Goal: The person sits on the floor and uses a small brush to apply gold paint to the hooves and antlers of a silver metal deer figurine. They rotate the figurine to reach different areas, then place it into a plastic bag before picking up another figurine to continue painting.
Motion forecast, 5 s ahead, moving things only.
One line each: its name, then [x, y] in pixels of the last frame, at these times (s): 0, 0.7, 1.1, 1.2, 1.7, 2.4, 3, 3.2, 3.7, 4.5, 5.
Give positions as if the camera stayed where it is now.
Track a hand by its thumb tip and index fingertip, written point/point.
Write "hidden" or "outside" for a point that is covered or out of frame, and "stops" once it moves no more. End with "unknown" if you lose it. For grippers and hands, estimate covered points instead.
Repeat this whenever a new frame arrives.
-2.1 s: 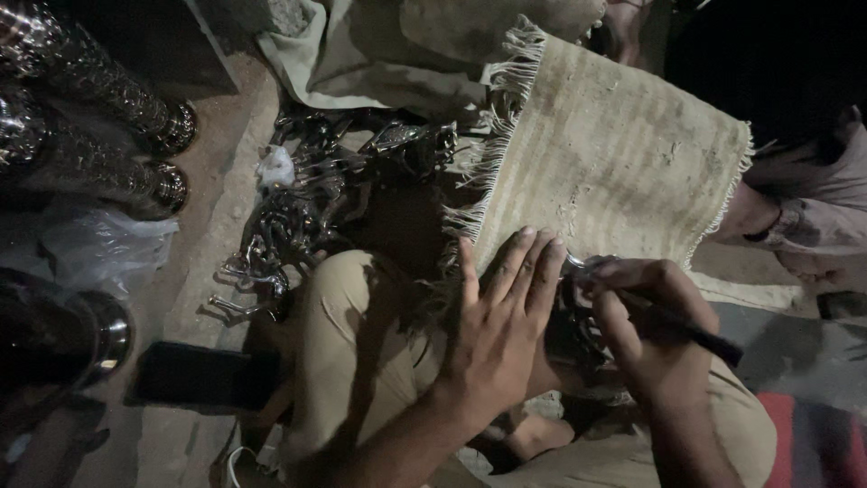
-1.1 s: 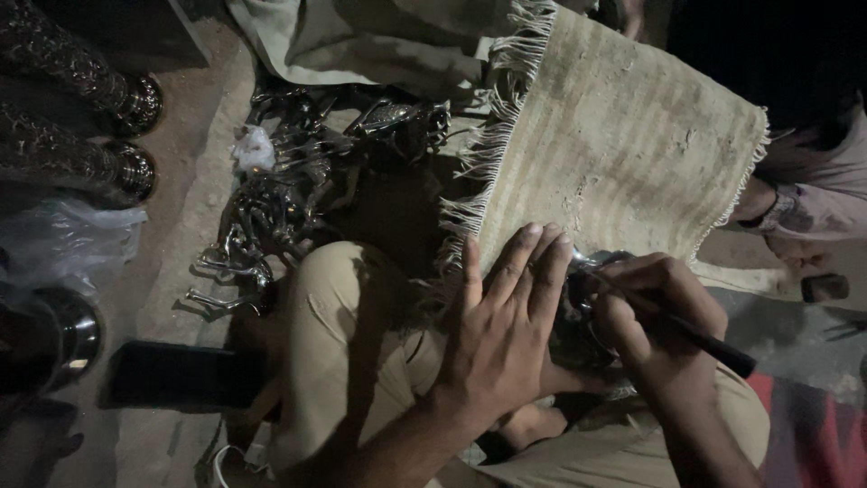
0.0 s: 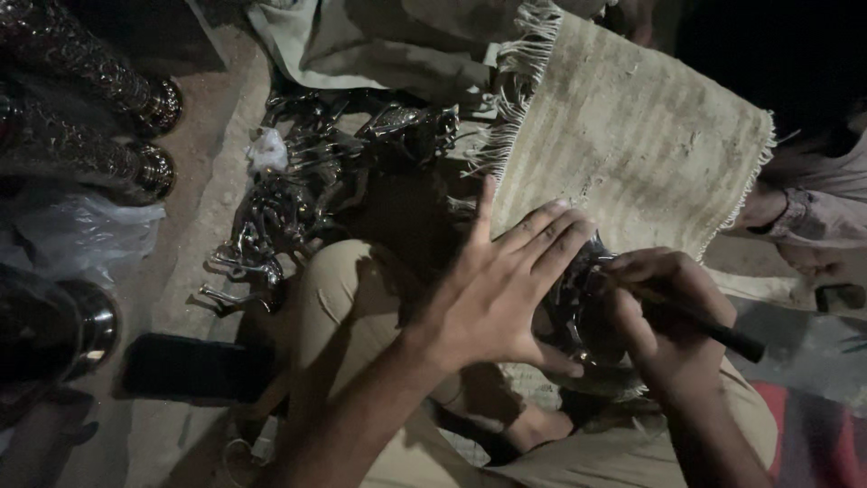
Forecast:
thin black-handled brush tool: [680, 312] [675, 321] [677, 317] [678, 317] [678, 317] [679, 312] [682, 306] [685, 306] [691, 298] [696, 293] [695, 376]
left hand: [576, 383]/[578, 218] [574, 386]/[582, 220] [576, 385]/[582, 220] [577, 387]/[584, 219] [574, 387]/[583, 221] [576, 391]/[581, 220] [574, 389]/[581, 223] [571, 385]/[583, 224] [578, 387]/[586, 227] [574, 390]/[587, 230] [568, 351]/[578, 215]
right hand: [619, 290]/[630, 277] [613, 286]/[632, 281] [618, 296]/[625, 276] [619, 295]/[624, 275] [614, 298]/[621, 284] [609, 312]/[613, 293] [620, 325]/[612, 294] [624, 326]/[616, 298] [630, 331]/[626, 302] [639, 337]/[625, 311] [644, 340]/[654, 326]

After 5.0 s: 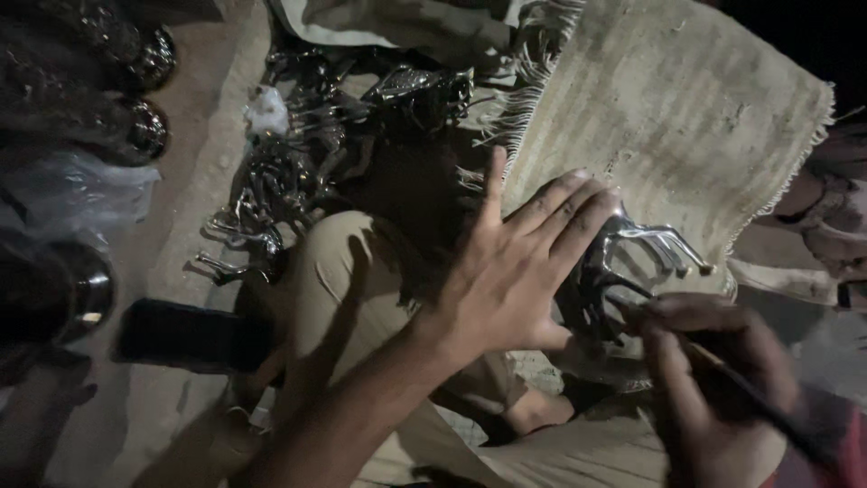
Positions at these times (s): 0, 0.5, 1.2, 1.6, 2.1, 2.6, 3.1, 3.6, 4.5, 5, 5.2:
thin black-handled brush tool: [718, 371] [689, 350] [695, 351] [697, 349] [709, 344] [713, 328] [716, 330] [840, 367] [717, 483] outside [607, 470]
left hand: [578, 337]/[602, 191] [561, 299]/[605, 181] [589, 327]/[605, 183] [619, 339]/[603, 184] [626, 346]/[602, 182] [626, 354]/[602, 182] [626, 354]/[599, 184] [619, 357]/[599, 180] [610, 339]/[597, 168] stops
right hand: [664, 330]/[677, 316] [635, 304]/[654, 296] [626, 305]/[650, 295] [630, 313]/[641, 298] [634, 324]/[639, 304] [641, 334]/[642, 310] [644, 346]/[639, 321] [759, 345]/[765, 347] [796, 421]/[785, 387] outside [573, 479]/[546, 470]

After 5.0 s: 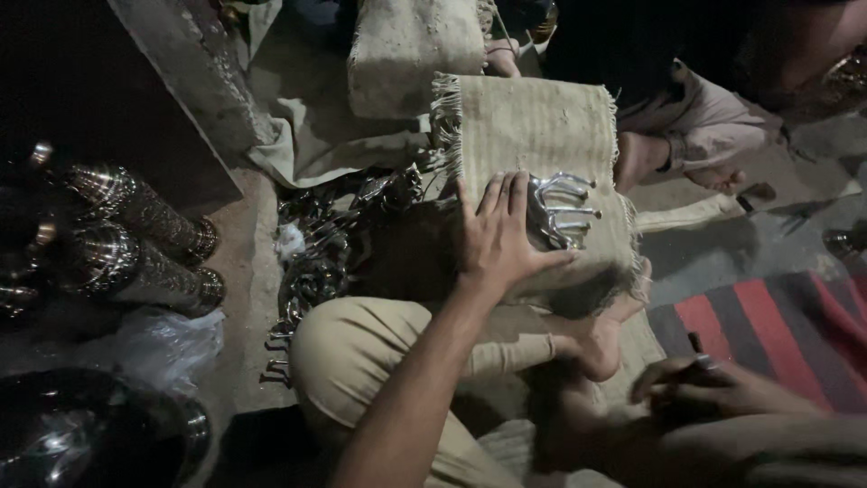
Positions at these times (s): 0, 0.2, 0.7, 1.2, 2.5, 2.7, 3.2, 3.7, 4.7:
thin black-handled brush tool: [694, 369] [627, 344] [622, 284] [618, 224] [613, 248] [622, 255] [719, 237] [629, 233] [626, 226]
left hand: [574, 259]/[514, 169] [575, 262]/[515, 171] [569, 270]/[519, 174] [553, 270]/[529, 165] [556, 264]/[526, 202] [545, 249]/[520, 199] [544, 215]/[569, 196] [513, 219]/[540, 192] [571, 255]/[537, 175]
right hand: [667, 386]/[646, 384] [610, 362]/[593, 372] [735, 233]/[725, 222] [586, 234]/[583, 222] [590, 249]/[596, 240] [599, 261]/[602, 250] [690, 239]/[702, 236] [596, 235]/[597, 227] [592, 224]/[596, 219]

